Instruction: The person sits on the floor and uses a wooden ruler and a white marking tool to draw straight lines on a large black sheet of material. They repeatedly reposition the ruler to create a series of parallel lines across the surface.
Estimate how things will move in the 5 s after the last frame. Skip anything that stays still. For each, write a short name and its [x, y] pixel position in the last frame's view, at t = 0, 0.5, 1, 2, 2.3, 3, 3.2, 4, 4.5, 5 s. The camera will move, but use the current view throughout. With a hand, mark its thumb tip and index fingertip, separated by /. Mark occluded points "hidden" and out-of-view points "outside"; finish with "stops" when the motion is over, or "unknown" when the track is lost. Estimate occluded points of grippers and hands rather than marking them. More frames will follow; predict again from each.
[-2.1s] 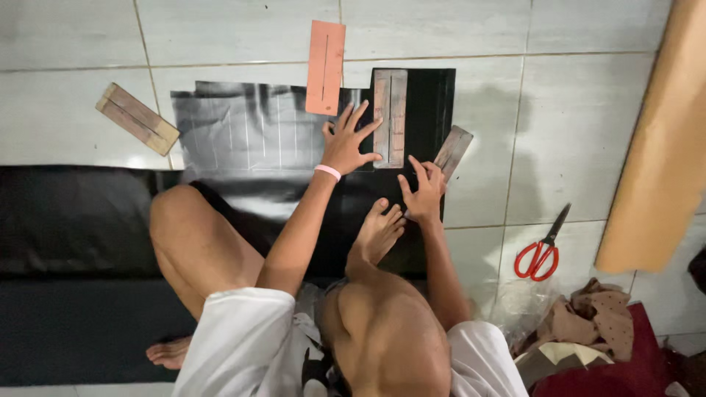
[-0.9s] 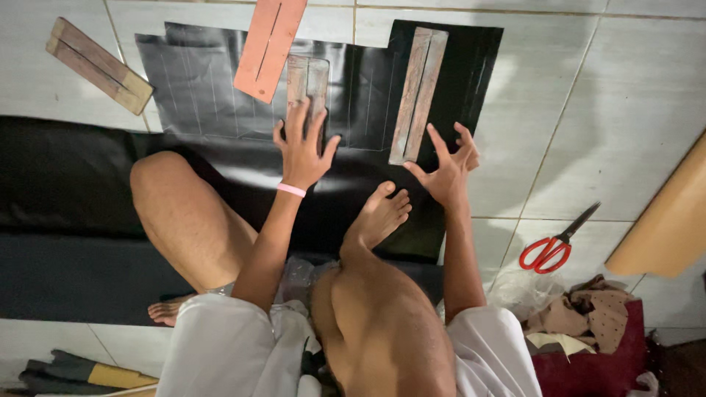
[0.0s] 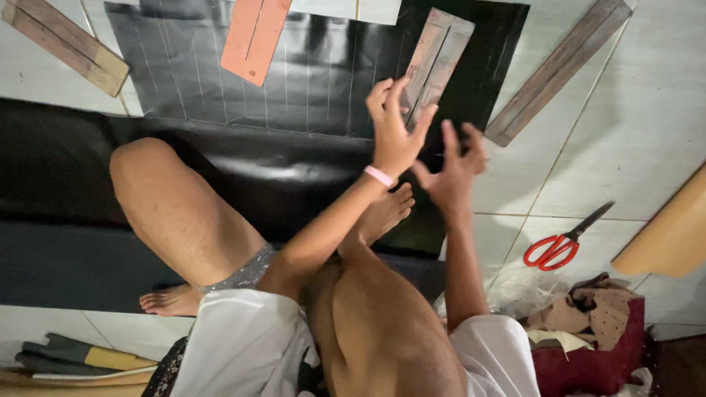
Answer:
wide gray-pink slotted ruler: [435, 68] [427, 70] [433, 64] [442, 58] [444, 58] [446, 50] [446, 45] stops
left hand: [427, 108]/[402, 78] [394, 125]/[403, 74] [397, 125]/[408, 69] [407, 118]/[421, 59] [407, 117]/[423, 60] [410, 110]/[426, 49] [407, 107]/[439, 42] [407, 105]/[458, 35] [411, 106]/[443, 13] [409, 108]/[433, 15]
right hand: [409, 163]/[448, 125] [415, 147]/[440, 107] [418, 139]/[446, 101] [425, 131]/[455, 93] [427, 130]/[457, 93] [463, 106]/[494, 80] [554, 56]/[538, 47] [444, 150]/[439, 139] [488, 100]/[478, 85] [440, 133]/[438, 124]

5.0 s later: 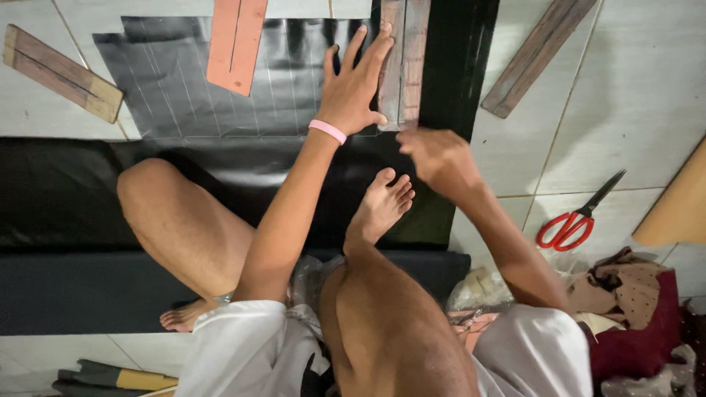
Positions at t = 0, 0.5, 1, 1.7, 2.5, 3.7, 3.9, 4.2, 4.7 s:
wide gray-pink slotted ruler: [404, 61] [438, 63] [444, 65] [438, 68] [421, 70] stops
left hand: [384, 125]/[389, 41] [413, 133]/[416, 50] [413, 122]/[423, 60] [411, 125]/[416, 58] [397, 128]/[400, 57] [396, 128]/[397, 56] [397, 127]/[398, 54] [397, 124]/[399, 53] [392, 107]/[424, 58]
right hand: [411, 147]/[407, 139] [430, 136]/[457, 105] [435, 137]/[459, 108] [430, 139]/[454, 111] [417, 140]/[438, 114] [417, 138]/[437, 112] [418, 138]/[437, 112] [421, 137]/[441, 112] [486, 45]/[479, 25]

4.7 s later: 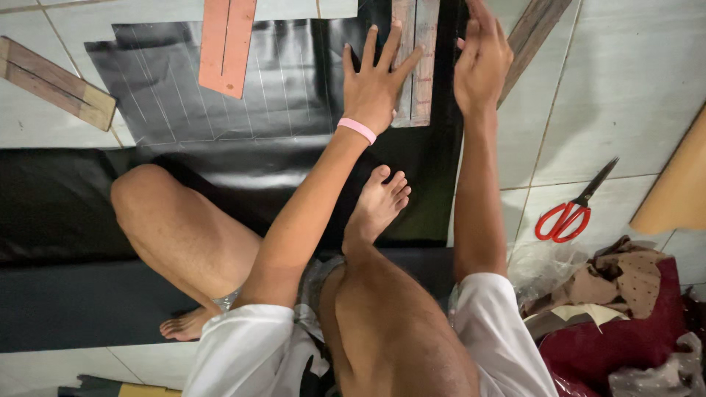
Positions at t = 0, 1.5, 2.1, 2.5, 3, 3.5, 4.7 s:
wide gray-pink slotted ruler: [414, 57] [276, 107] [302, 146] [298, 161] [298, 161] [305, 146] [176, 21]
left hand: [390, 98]/[420, 46] [288, 149]/[286, 128] [310, 171]/[294, 144] [220, 145]/[176, 123] [264, 155]/[242, 114] [319, 174]/[290, 137] [109, 219]/[59, 210]
right hand: [481, 28]/[474, 8] [360, 190]/[361, 183] [378, 152]/[381, 147] [374, 153]/[378, 149] [371, 156]/[374, 152] [394, 131]/[414, 122] [246, 227]/[215, 182]

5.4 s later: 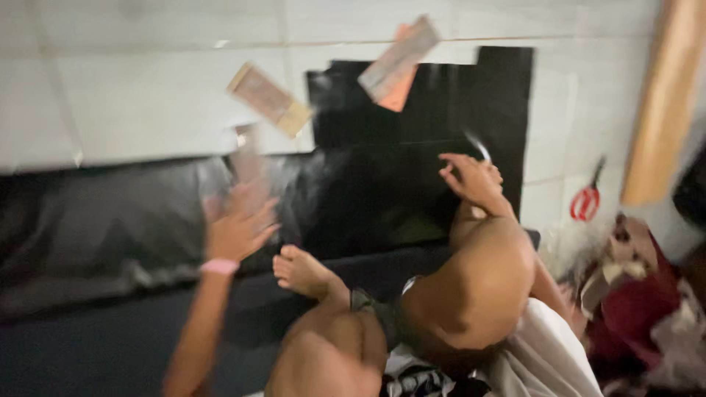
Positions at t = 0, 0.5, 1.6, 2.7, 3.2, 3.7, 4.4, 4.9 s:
long brown slotted ruler: [249, 171] [129, 214] [100, 227] [95, 217] [68, 224] outside outside outside
left hand: [271, 229]/[270, 202] [166, 265]/[159, 240] [97, 293]/[75, 272] outside outside outside outside outside
right hand: [445, 174]/[444, 159] [421, 234]/[427, 221] [251, 385]/[260, 365] [144, 262]/[163, 212] [88, 253]/[98, 198] outside outside [86, 283]/[99, 265]

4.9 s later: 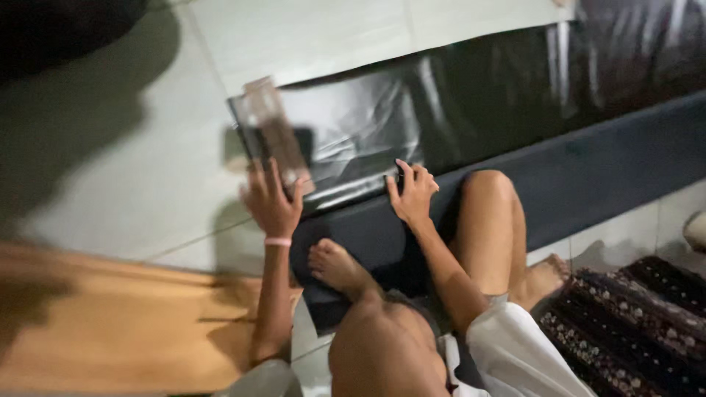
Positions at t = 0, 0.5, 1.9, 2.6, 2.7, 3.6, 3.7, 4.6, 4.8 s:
long brown slotted ruler: [278, 137] [280, 112] stops
large roll of black sheet material: [529, 121] [512, 135] [532, 147] [505, 128] [506, 127] [494, 144] [489, 143] [486, 134] [486, 134]
left hand: [299, 180]/[271, 160] [404, 211]/[400, 176] [480, 247]/[485, 228] [454, 170]/[459, 139] [452, 172]/[454, 140] [478, 258]/[469, 229] [480, 257]/[466, 232] [487, 124]/[483, 92] [484, 132]/[481, 103]
right hand: [388, 178]/[398, 160] [413, 158]/[423, 141] [538, 251]/[537, 248] [545, 168]/[555, 163] [544, 172]/[555, 167] [573, 220]/[573, 218] [565, 217]/[564, 222] outside outside

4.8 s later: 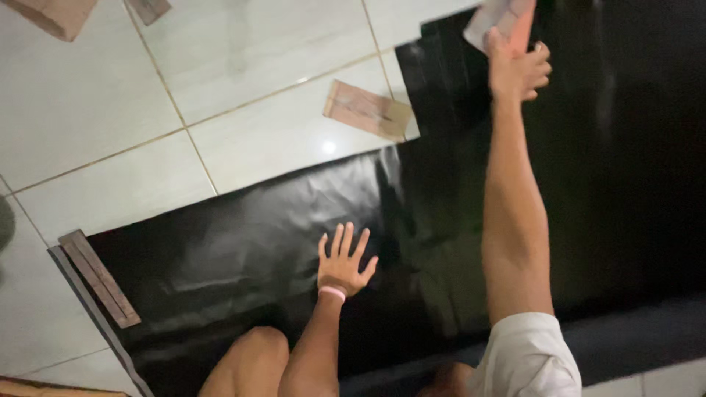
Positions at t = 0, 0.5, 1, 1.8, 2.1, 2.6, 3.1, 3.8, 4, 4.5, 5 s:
wide gray-pink slotted ruler: [492, 20] [481, 21] [425, 153] [420, 171] [420, 165] [425, 165] [428, 168] [422, 179] [412, 182] stops
long brown slotted ruler: [99, 278] [99, 278] [99, 278] [99, 278] [99, 278] [102, 247] [233, 122] [254, 107] stops
orange slotted template: [518, 22] [513, 16] [453, 166] [441, 183] [440, 177] [446, 178] [451, 180] [441, 200] [473, 164] [471, 63] [477, 46]
left hand: [373, 258]/[366, 228] [374, 265]/[367, 240] [371, 252]/[364, 226] [293, 158]/[292, 145] [103, 175]/[84, 160] [129, 266]/[108, 267] [234, 156]/[212, 136] [335, 193]/[332, 168] [336, 195]/[333, 169] [335, 200]/[332, 175] [335, 199]/[332, 176]
right hand: [491, 32]/[550, 38] [489, 20]/[535, 2] [453, 187]/[447, 193] [426, 198]/[454, 195] [425, 194]/[452, 191] [431, 197]/[456, 194] [434, 199]/[460, 194] [443, 217]/[450, 215] [471, 201]/[478, 196] [459, 102]/[501, 85] [464, 93]/[514, 88]

